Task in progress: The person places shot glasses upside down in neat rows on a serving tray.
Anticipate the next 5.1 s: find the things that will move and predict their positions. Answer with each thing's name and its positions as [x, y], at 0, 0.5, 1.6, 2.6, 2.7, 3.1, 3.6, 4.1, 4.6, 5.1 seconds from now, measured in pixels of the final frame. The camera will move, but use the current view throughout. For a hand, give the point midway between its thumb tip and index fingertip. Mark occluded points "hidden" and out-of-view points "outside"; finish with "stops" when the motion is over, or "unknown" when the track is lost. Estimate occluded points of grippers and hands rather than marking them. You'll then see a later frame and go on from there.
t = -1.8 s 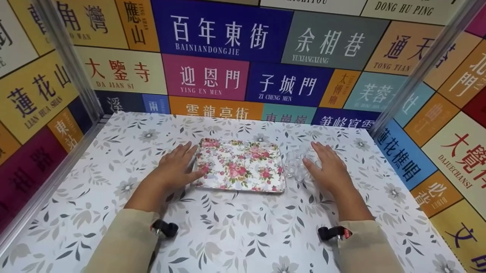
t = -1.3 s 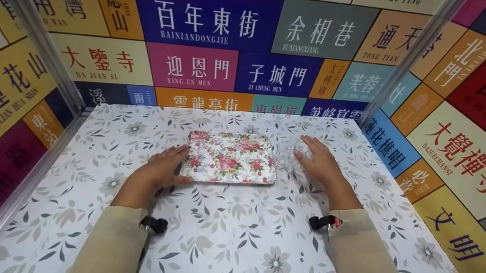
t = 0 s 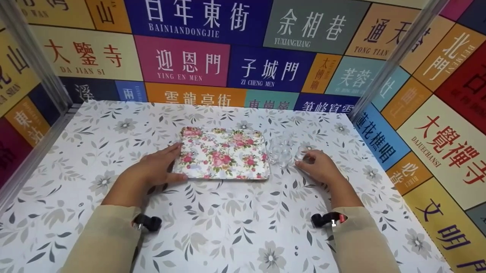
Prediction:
clear shot glass: [300, 155] [304, 151] [258, 131] [198, 140] [196, 143] [194, 152] stops
right hand: [303, 155] [307, 154] [267, 128] [202, 135] [199, 138] [197, 147] [197, 147] [227, 134] [260, 133] [285, 137]

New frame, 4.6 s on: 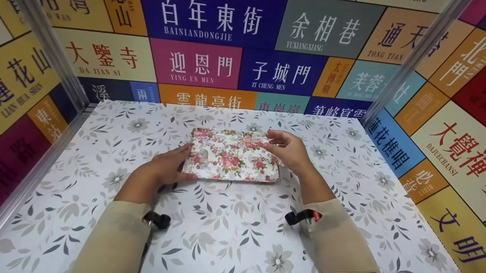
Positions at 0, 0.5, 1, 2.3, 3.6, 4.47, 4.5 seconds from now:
clear shot glass: [293, 164] [293, 164] [293, 164] [300, 158] [276, 132] [237, 122] [234, 122]
right hand: [271, 135] [295, 141] [305, 153] [302, 156] [281, 128] [242, 124] [241, 125]

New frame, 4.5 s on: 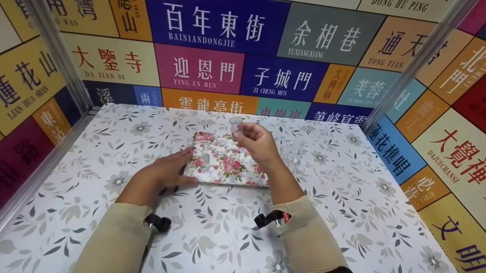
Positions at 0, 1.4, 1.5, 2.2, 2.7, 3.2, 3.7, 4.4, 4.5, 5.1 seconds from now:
clear shot glass: [236, 126] [220, 157] [219, 158] stops
right hand: [242, 129] [223, 151] [222, 153] [228, 148] [251, 134] [272, 132] [289, 131] [307, 135] [309, 136] [305, 149]

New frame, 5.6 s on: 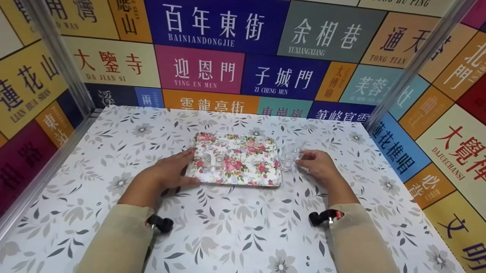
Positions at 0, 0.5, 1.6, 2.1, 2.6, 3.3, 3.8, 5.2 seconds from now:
clear shot glass: [298, 158] [301, 155] [291, 138] [267, 139] [246, 136] [231, 142] [235, 149] [231, 162]
right hand: [302, 154] [306, 151] [294, 135] [271, 138] [252, 137] [242, 136] [239, 143] [244, 148]

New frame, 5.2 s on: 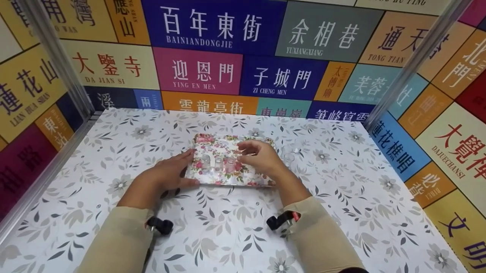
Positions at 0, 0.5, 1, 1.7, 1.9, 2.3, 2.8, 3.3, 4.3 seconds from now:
clear shot glass: [295, 152] [295, 152] [295, 152] [295, 152] [295, 152] [295, 151] [295, 151] [300, 141] [293, 132]
right hand: [243, 149] [268, 140] [286, 136] [307, 133] [306, 135] [301, 143] [301, 144] [305, 136] [298, 128]

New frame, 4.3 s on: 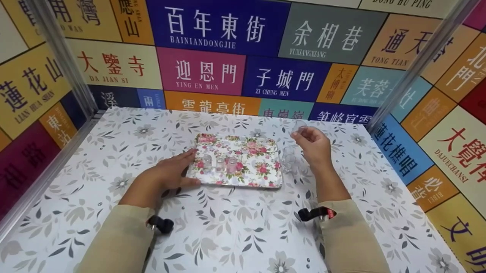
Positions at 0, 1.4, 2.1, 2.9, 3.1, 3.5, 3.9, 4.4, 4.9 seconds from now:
clear shot glass: [295, 133] [254, 131] [247, 137] [249, 143] [252, 146] [250, 153] [247, 160] [245, 162] [245, 164]
right hand: [300, 129] [257, 132] [253, 135] [256, 138] [255, 141] [252, 148] [249, 156] [248, 158] [258, 147]

